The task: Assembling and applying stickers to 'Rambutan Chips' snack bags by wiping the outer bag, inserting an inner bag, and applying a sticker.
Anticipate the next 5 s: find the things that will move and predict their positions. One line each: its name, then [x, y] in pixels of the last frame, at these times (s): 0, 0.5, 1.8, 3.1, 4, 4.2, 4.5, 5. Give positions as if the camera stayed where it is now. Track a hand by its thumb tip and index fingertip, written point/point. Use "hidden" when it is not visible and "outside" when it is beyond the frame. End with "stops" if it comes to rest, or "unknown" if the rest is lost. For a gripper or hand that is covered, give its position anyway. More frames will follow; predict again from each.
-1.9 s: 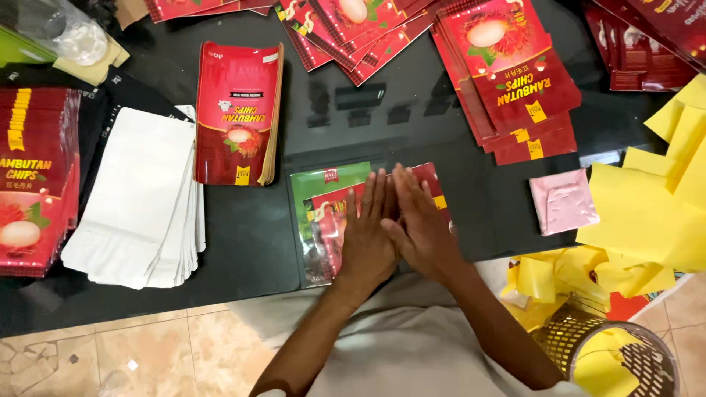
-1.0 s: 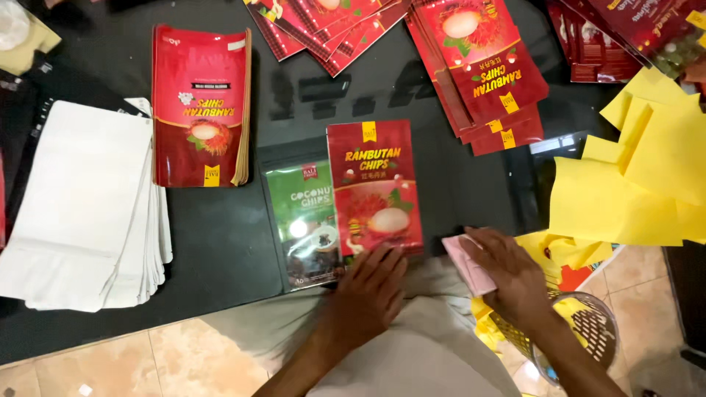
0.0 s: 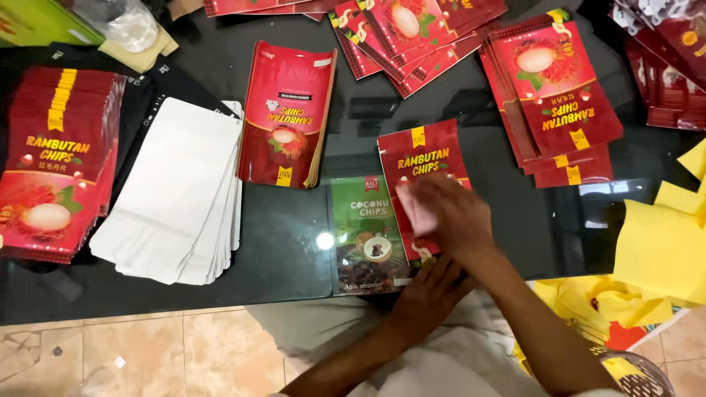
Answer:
folded pink cloth: [416, 208] [402, 239] [472, 253] [422, 266] [464, 292] [440, 258] [426, 196] [518, 296]
pouch with red rambutan front and white back: [428, 193] [426, 186] [433, 192] [437, 214] [424, 247] [415, 241] [421, 255] [408, 241]
left hand: [453, 294]/[474, 275] [460, 281]/[468, 271] [420, 253]/[412, 165] [421, 202]/[412, 157] [441, 291]/[433, 197] [442, 294]/[428, 196] [444, 296]/[392, 181] [437, 245]/[438, 211]
right hand: [431, 210]/[413, 191] [418, 237]/[404, 219] [479, 243]/[459, 238] [415, 244]/[408, 249] [458, 294]/[443, 271] [427, 261]/[424, 235] [427, 195]/[414, 180] [508, 285]/[494, 279]

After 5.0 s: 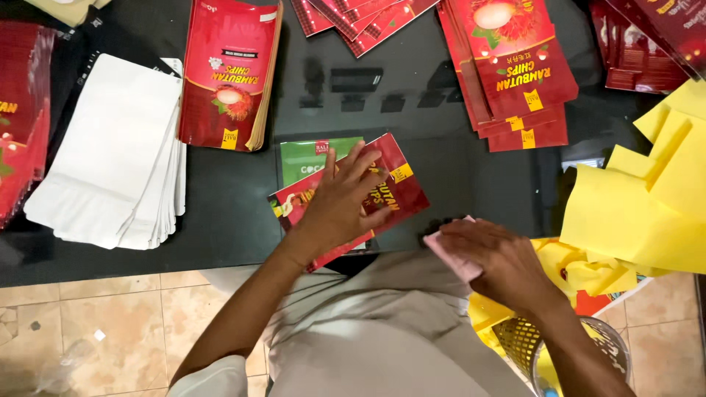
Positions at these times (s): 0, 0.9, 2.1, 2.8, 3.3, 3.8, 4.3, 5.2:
folded pink cloth: [453, 254] [430, 202] [533, 171] stops
pouch with red rambutan front and white back: [350, 202] [343, 192] [362, 178] [354, 184] stops
red rambutan sticker with small fruit and black label: [227, 74] [227, 74] [224, 63] [418, 168] [413, 258] [408, 267] [440, 301] [381, 204]
left hand: [388, 209]/[389, 174] [413, 218]/[382, 144] [271, 135]/[245, 118] [424, 251]/[401, 229] [387, 217]/[392, 211] [392, 222]/[396, 227] [427, 253]/[432, 245] [323, 143]/[323, 158]
right hand: [450, 245]/[437, 240] [422, 195]/[407, 193] [364, 204]/[368, 157] [436, 162]/[438, 139] [408, 201]/[415, 171] [408, 195]/[415, 197] [470, 250]/[454, 222] [405, 139]/[414, 109]

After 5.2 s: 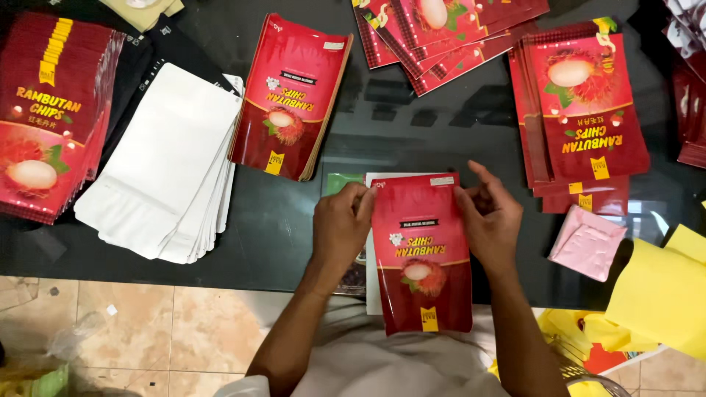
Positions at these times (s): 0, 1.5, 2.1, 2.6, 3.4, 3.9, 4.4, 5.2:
folded pink cloth: [587, 243] [587, 243] [587, 243] [587, 243] [587, 243] [587, 243] [567, 270] [435, 268]
pouch with red rambutan front and white back: [408, 243] [408, 243] [462, 274] [446, 277] [412, 240] [417, 235] [390, 242] [426, 220]
red rambutan sticker with small fruit and black label: [420, 253] [417, 249] [457, 263] [446, 267] [414, 229] [413, 223] [386, 224] [422, 210]
yellow sticker backing sheet: hidden hidden hidden [439, 277] outside stops
left hand: [375, 189]/[372, 203] [369, 180]/[367, 196] [397, 275]/[391, 257] [390, 290]/[406, 207] [420, 241]/[399, 197] [417, 259]/[377, 203] [387, 304]/[379, 269] [428, 314]/[453, 292]
right hand: [456, 192]/[471, 163] [449, 189]/[444, 178] [411, 235]/[406, 200] [571, 241]/[524, 256] [550, 267]/[581, 238] [426, 197]/[451, 154] [520, 325]/[579, 262] [453, 266]/[438, 245]

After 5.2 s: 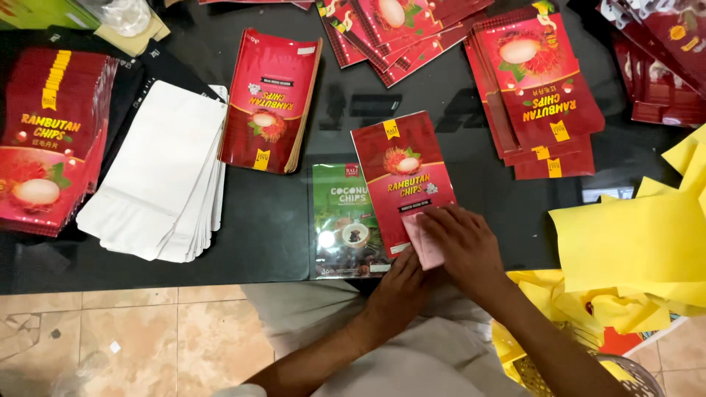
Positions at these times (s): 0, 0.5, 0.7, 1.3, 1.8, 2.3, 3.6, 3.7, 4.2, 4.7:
folded pink cloth: [424, 239] [411, 256] [391, 199] [375, 198] [427, 232] [434, 235] [429, 263] [424, 238] [386, 177] [437, 221]
pouch with red rambutan front and white back: [405, 184] [411, 178] [406, 179] [411, 178] [408, 179] [404, 178] [394, 222] [392, 210] [375, 221] [366, 214]
red rambutan sticker with small fruit and black label: [405, 184] [410, 178] [405, 179] [410, 178] [407, 179] [403, 178] [394, 222] [392, 210] [375, 222] [368, 215]
left hand: [422, 282]/[442, 257] [417, 279]/[440, 263] [422, 285]/[439, 256] [422, 286]/[440, 259] [429, 294]/[443, 252] [409, 251]/[389, 163] [385, 233]/[380, 193] [387, 232]/[379, 193] [375, 236]/[359, 183] [418, 233]/[404, 169]
right hand: [440, 233]/[422, 213] [425, 248]/[406, 223] [412, 196]/[393, 179] [398, 201]/[378, 181] [441, 231]/[423, 211] [453, 234]/[435, 217] [437, 253]/[420, 236] [432, 230]/[417, 216] [404, 183]/[376, 159] [434, 219]/[421, 213]

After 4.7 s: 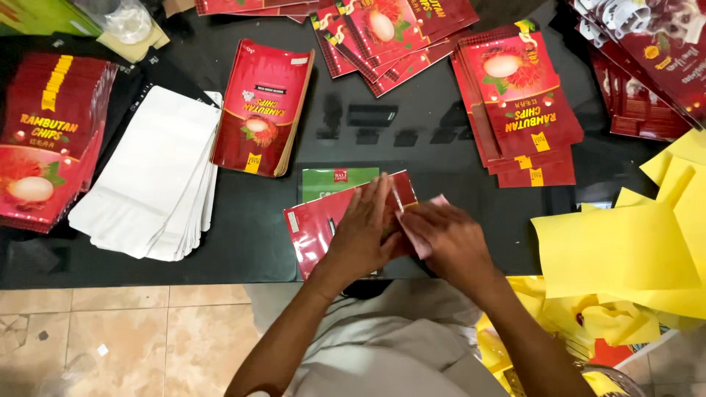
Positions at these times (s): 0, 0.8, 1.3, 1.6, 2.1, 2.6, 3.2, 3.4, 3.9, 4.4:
folded pink cloth: [418, 229] [403, 159] [530, 214] stops
pouch with red rambutan front and white back: [353, 224] [357, 222] [392, 238] [378, 231] [397, 270] [394, 13] stops
red rambutan sticker with small fruit and black label: [353, 224] [357, 222] [392, 238] [378, 231] hidden hidden hidden hidden hidden hidden
blank white pouch: [140, 169] [140, 169] [140, 169] [140, 169] [140, 169] [140, 169] [287, 247] [375, 209] [388, 215] [379, 209]
red rambutan sticker with large fruit: [520, 92] [520, 92] [520, 92] [520, 92] [520, 92] [520, 92] [520, 92] [520, 92] [518, 96] [421, 262]
left hand: [402, 242]/[387, 180] [415, 247]/[391, 184] [448, 251]/[428, 196] [403, 274]/[371, 206] [304, 266]/[305, 268] [333, 45]/[312, 27] [365, 304]/[341, 264] [424, 295]/[421, 246] [415, 301]/[428, 263] [406, 226]/[418, 218]
right hand: [416, 229]/[404, 223] [407, 169]/[396, 170] [443, 253]/[466, 195] [389, 240]/[407, 186] [504, 202]/[434, 182] [413, 182]/[409, 158] [394, 209]/[394, 177] [410, 191]/[412, 164] [505, 134]/[510, 125] [410, 316]/[397, 260]

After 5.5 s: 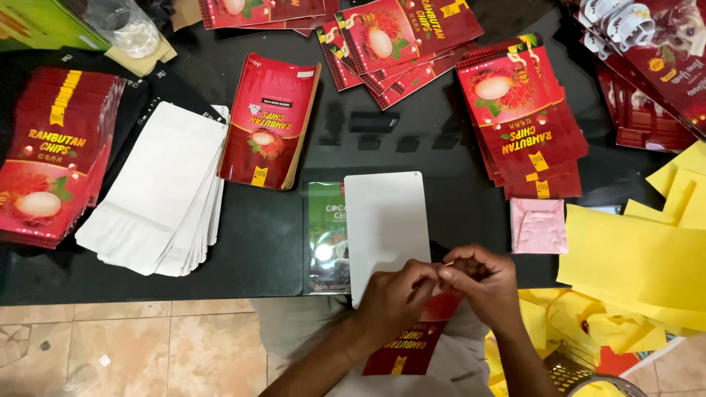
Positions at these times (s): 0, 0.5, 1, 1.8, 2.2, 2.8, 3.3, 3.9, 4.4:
blank white pouch: [387, 232] [387, 232] [387, 232] [387, 232] [387, 232] [387, 232] [387, 230] [421, 251] [433, 233]
red rambutan sticker with large fruit: [419, 320] [413, 312] [450, 296] [389, 228] [389, 226] [390, 228] [388, 233] [424, 252] [442, 236]
left hand: [431, 277]/[432, 274] [428, 272]/[427, 257] [395, 276]/[393, 269] [350, 180]/[344, 194] [349, 179]/[345, 192] [349, 180]/[346, 193] [351, 180]/[342, 195] [384, 282]/[387, 225] [408, 234]/[389, 182]
right hand: [441, 272]/[445, 262] [442, 267]/[441, 246] [463, 287]/[445, 263] [420, 191]/[419, 177] [422, 190]/[419, 182] [424, 192]/[419, 182] [424, 191]/[419, 184] [410, 218]/[411, 203] [479, 222]/[474, 217]

